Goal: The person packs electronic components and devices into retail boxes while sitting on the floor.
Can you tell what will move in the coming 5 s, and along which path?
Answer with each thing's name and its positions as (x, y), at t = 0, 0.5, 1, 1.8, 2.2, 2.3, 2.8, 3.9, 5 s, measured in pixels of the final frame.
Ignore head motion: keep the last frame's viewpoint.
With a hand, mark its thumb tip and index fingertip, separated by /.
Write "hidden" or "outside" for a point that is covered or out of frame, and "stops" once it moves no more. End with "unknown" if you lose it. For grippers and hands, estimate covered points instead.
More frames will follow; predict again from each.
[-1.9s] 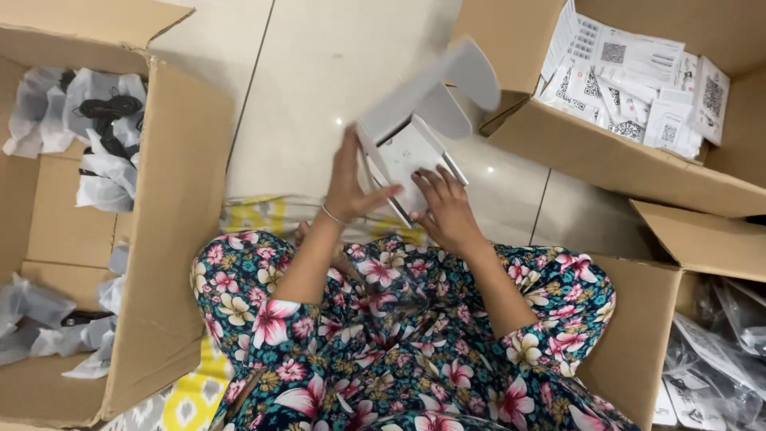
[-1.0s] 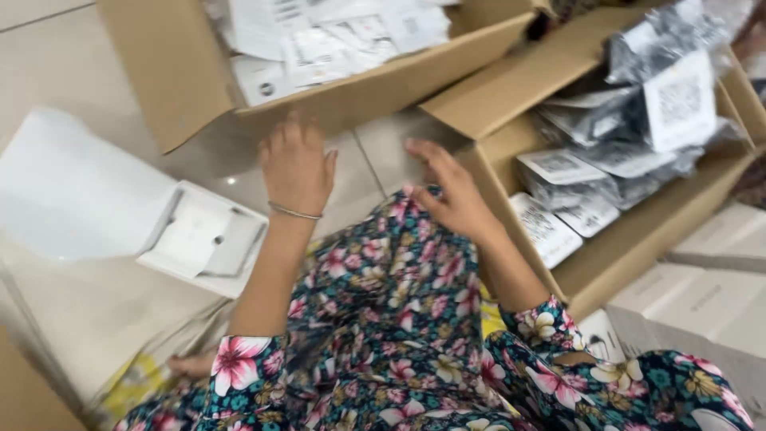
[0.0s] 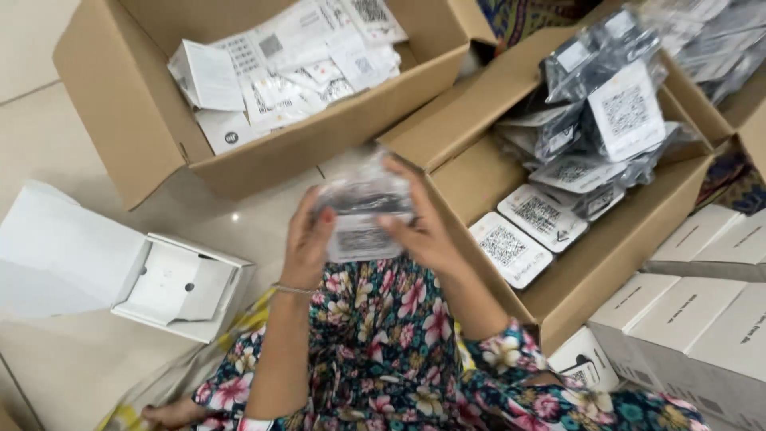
white JioVoiceBox retail box: (182, 287) (182, 287) (182, 287) (185, 269) (179, 268) (175, 286) (175, 286) (188, 272) (142, 300)
plastic-wrapped QR speaker device: (363, 213) (298, 215) (296, 223) (179, 273) (177, 271) (172, 284) (172, 284) hidden hidden
QR code leaflet packet: hidden hidden hidden hidden hidden (254, 91) (297, 91) (191, 271) (155, 314)
left hand: (339, 208)/(329, 176) (280, 200)/(271, 201) (279, 211)/(273, 210) (166, 262)/(125, 280) (169, 256)/(129, 244) (184, 209)/(163, 195) (276, 88)/(277, 84) (166, 271)/(158, 293) (133, 308)/(81, 281)
right hand: (382, 218)/(388, 165) (301, 185)/(298, 164) (324, 162)/(311, 180) (196, 239)/(195, 221) (193, 241)/(200, 221) (199, 207)/(197, 195) (305, 100)/(288, 75) (188, 238)/(183, 205) (183, 268)/(116, 236)

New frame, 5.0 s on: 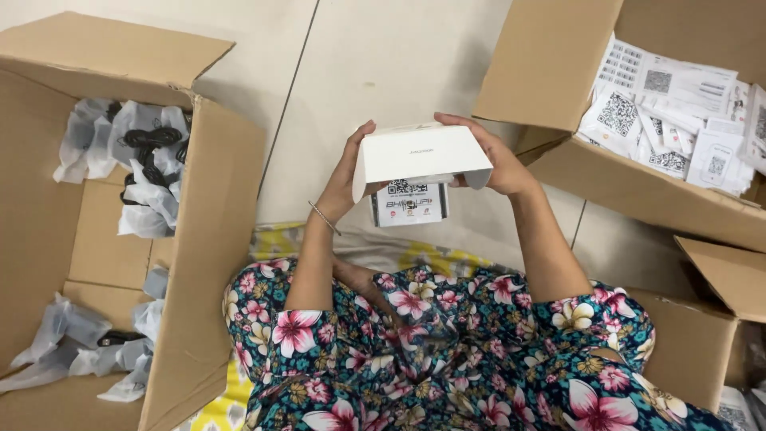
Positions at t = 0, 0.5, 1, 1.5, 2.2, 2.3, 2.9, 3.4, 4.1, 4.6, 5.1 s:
white JioVoiceBox retail box: (412, 180) (414, 184) (413, 190) (427, 172) (428, 180) (428, 181) (427, 186) (430, 189) (415, 195) (426, 195) (429, 198)
left hand: (386, 174)/(373, 123) (391, 182)/(378, 128) (375, 220)/(388, 177) (407, 174)/(386, 151) (373, 149)/(383, 138) (375, 154)/(387, 139) (412, 200)/(392, 167) (425, 226)/(393, 169) (470, 276)/(446, 241) (397, 213)/(426, 156) (411, 230)/(420, 174)
right hand: (452, 184)/(440, 119) (450, 191)/(447, 127) (451, 225)/(444, 191) (461, 159)/(465, 132) (471, 172)/(464, 142) (470, 173)/(462, 143) (451, 205)/(448, 179) (437, 220)/(456, 178) (420, 161)/(383, 163) (421, 231)/(444, 165) (438, 237)/(438, 178)

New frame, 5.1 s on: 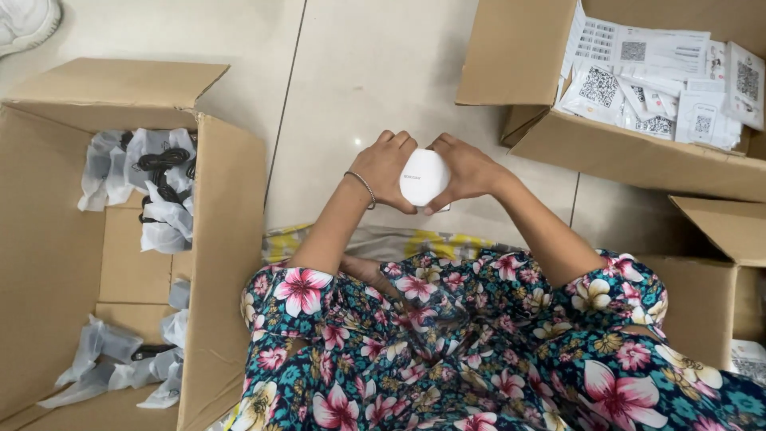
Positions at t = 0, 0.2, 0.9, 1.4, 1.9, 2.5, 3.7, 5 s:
white JioVoiceBox retail box: (419, 177) (424, 175) outside outside outside hidden hidden hidden
white JioVoiceBox retail box: hidden hidden hidden hidden hidden outside (273, 199) (406, 153)
left hand: (407, 211)/(409, 156) (420, 209)/(409, 149) outside/(727, 394) outside outside (182, 304)/(88, 332) (334, 237)/(259, 143) (387, 67)/(414, 16)
right hand: (432, 214)/(427, 158) (443, 216)/(439, 145) outside outside (738, 430)/(763, 415) (147, 269)/(136, 256) (346, 119)/(305, 129) (404, 233)/(404, 182)

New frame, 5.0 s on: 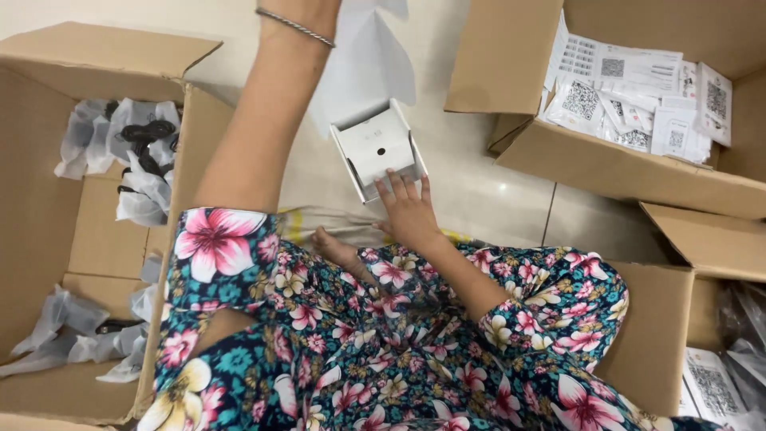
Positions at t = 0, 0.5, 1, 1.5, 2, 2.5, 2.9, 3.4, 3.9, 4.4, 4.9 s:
white JioVoiceBox retail box: (377, 150) (385, 152) (360, 159) (360, 159) (360, 159) (360, 159) (360, 159) (360, 159) (360, 159) (361, 143) (362, 149)
plastic-wrapped QR speaker device: hidden hidden outside outside outside (611, 243) (479, 212) (457, 218) (421, 188) (356, 146) (357, 150)
left hand: (362, 65)/(388, 20) (368, 153)/(399, 112) (481, 177)/(501, 127) outside/(748, 307) outside/(736, 316) (565, 225)/(582, 180) (465, 204)/(468, 184) (440, 196)/(442, 181) (409, 164)/(393, 157) (345, 124)/(322, 117) (346, 128)/(316, 111)
right hand: (374, 229)/(377, 180) (396, 234)/(385, 191) (506, 236)/(525, 187) outside outside (637, 233)/(598, 214) (491, 212)/(489, 192) (475, 194)/(471, 183) (453, 186)/(447, 175) (393, 134)/(395, 123) (385, 139)/(387, 112)

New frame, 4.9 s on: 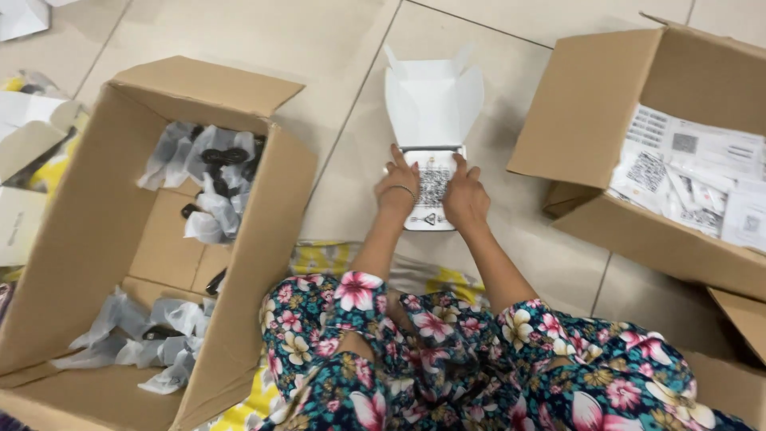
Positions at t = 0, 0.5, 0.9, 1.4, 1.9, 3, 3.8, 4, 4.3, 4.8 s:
white JioVoiceBox retail box: (431, 187) (450, 185) (450, 185) (450, 185) (450, 185) (450, 185) (450, 185) (450, 185) (448, 177) (449, 171)
plastic-wrapped QR speaker device: (431, 189) (472, 186) (472, 186) (472, 186) (472, 186) (472, 186) hidden hidden hidden hidden
QR code leaflet packet: (643, 175) (631, 186) (623, 194) (640, 179) (630, 189) (662, 200) (441, 180) (447, 181) (446, 187) (439, 184)
left hand: (414, 165)/(388, 145) (633, 158)/(630, 138) (622, 181)/(598, 166) (632, 184)/(617, 179) (621, 192)/(617, 182) (677, 174)/(655, 177) (423, 164)/(416, 153) (428, 162)/(418, 150) (387, 77)/(398, 95) (418, 165)/(425, 127)
right hand: (453, 180)/(458, 155) (658, 151)/(644, 142) (630, 217)/(653, 198) (655, 199)/(662, 169) (654, 214)/(654, 163) (675, 193)/(678, 181) (450, 184)/(453, 157) (456, 183)/(462, 153) (533, 94)/(511, 103) (493, 152)/(483, 131)

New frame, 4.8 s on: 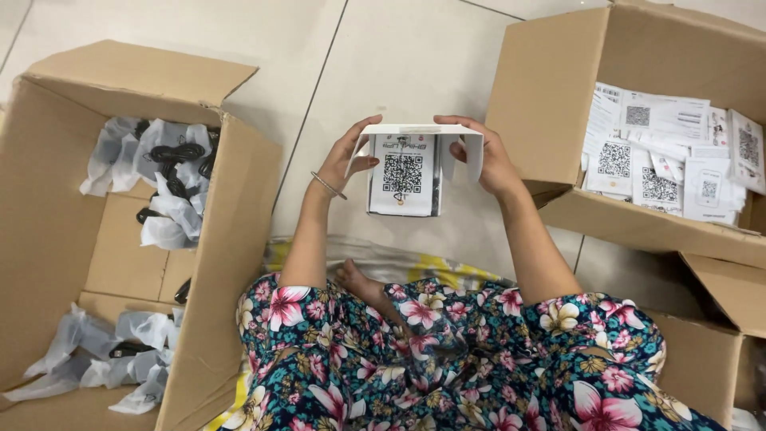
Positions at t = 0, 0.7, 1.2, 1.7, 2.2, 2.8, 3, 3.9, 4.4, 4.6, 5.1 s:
white JioVoiceBox retail box: (406, 168) (406, 161) (409, 172) (409, 139) (416, 134) (413, 152) (416, 149) (430, 152) (429, 152) (429, 154) (446, 175)
left hand: (377, 159)/(381, 118) (376, 173)/(386, 125) (377, 193)/(385, 156) (345, 111)/(363, 92) (369, 130)/(365, 96) (396, 179)/(380, 144) (411, 174)/(376, 136) (470, 201)/(427, 180) (417, 146)/(442, 109) (414, 171)/(444, 113) (439, 204)/(435, 148)
right hand: (451, 142)/(440, 121) (448, 150)/(441, 126) (435, 205)/(429, 181) (459, 136)/(449, 105) (451, 124)/(453, 89) (434, 171)/(443, 150) (420, 179)/(446, 146) (459, 135)/(427, 123) (452, 129)/(451, 109) (426, 158)/(454, 116) (452, 211)/(453, 141)

